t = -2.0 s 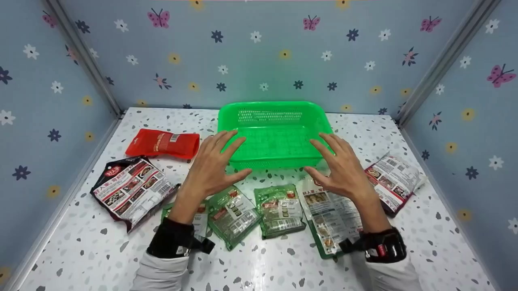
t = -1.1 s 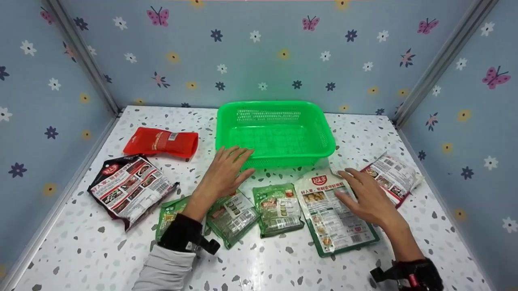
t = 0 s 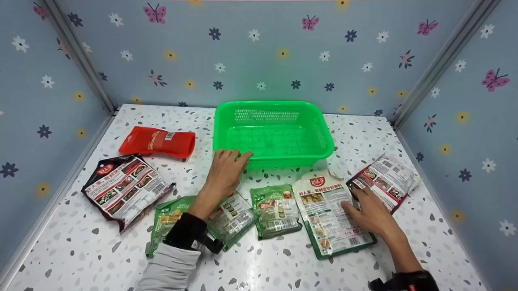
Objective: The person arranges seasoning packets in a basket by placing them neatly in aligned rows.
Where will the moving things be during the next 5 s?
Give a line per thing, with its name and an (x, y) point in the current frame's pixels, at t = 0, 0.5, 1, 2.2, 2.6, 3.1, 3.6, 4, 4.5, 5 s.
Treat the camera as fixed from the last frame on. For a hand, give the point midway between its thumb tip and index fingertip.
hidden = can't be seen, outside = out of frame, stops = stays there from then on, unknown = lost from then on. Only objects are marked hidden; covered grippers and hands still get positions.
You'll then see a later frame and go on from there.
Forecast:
white and green mushroom soup seasoning pouch: (332, 213) (332, 214) (333, 214) (336, 214) (342, 212) (340, 194) (326, 165) (313, 145) (296, 141) (297, 143)
left hand: (245, 154) (245, 154) (245, 154) (245, 153) (245, 154) (245, 154) (245, 154) (245, 154) (245, 154) (241, 135)
right hand: (341, 193) (339, 197) (342, 193) (340, 190) (344, 187) (351, 172) (343, 149) (332, 133) (316, 129) (316, 130)

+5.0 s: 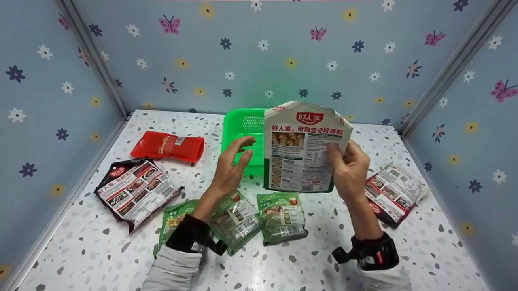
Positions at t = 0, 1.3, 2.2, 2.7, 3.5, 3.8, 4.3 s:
white and green mushroom soup seasoning pouch: (304, 149) (294, 155) (291, 154) (290, 153) (279, 142) (285, 147) (291, 151)
left hand: (249, 141) (281, 163) (277, 161) (276, 160) (263, 153) stops
right hand: (323, 137) (314, 143) (311, 142) (310, 142) (310, 148) (297, 157) (289, 161)

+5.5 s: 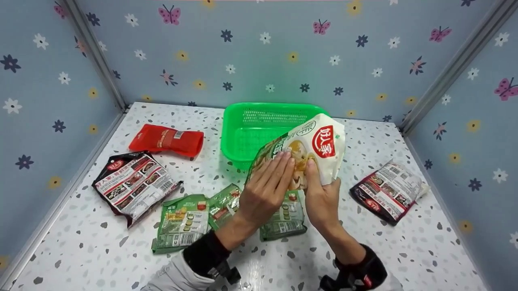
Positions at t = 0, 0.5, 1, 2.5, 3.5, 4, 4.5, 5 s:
white and green mushroom soup seasoning pouch: (298, 154) (306, 146) (341, 132) (331, 110) (323, 122) (325, 122) (329, 123) (323, 121)
left hand: (284, 162) (287, 165) (265, 149) (253, 157) stops
right hand: (304, 150) (318, 141) (355, 127) (336, 94) (322, 114) stops

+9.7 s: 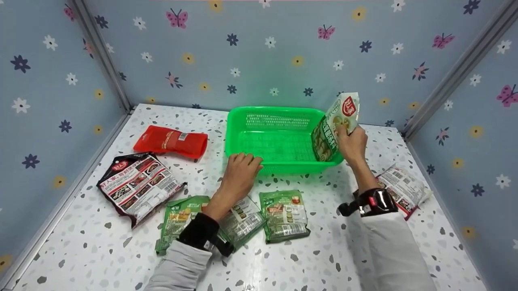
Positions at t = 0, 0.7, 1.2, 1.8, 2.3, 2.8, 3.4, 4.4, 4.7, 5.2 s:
dark red and white seasoning pouch: (399, 191) (399, 191) (399, 191) (399, 191) (399, 191) (399, 191) (391, 195) (388, 190) stops
right hand: (335, 121) (336, 120) (337, 118) (343, 129) (353, 153) (373, 178) (400, 192) (398, 192) (395, 183) (402, 182)

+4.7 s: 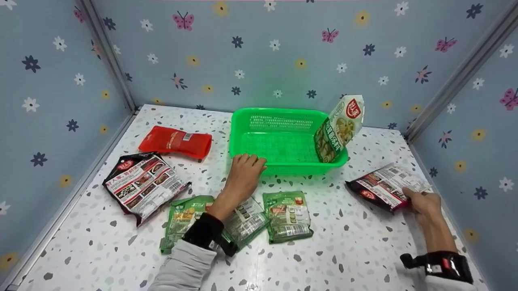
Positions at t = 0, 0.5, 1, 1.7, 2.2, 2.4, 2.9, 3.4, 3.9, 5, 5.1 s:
dark red and white seasoning pouch: (388, 187) (390, 189) (394, 183) (405, 171) (373, 167) (357, 165) (331, 166) (313, 174) (306, 186) (309, 166) (306, 162)
left hand: (261, 162) (261, 161) (261, 162) (260, 161) (261, 158) (262, 154) (269, 143) (278, 150) (290, 178) (278, 161) (274, 156)
right hand: (398, 185) (405, 184) (411, 174) (425, 158) (387, 149) (371, 146) (340, 149) (319, 160) (300, 175) (330, 144) (343, 140)

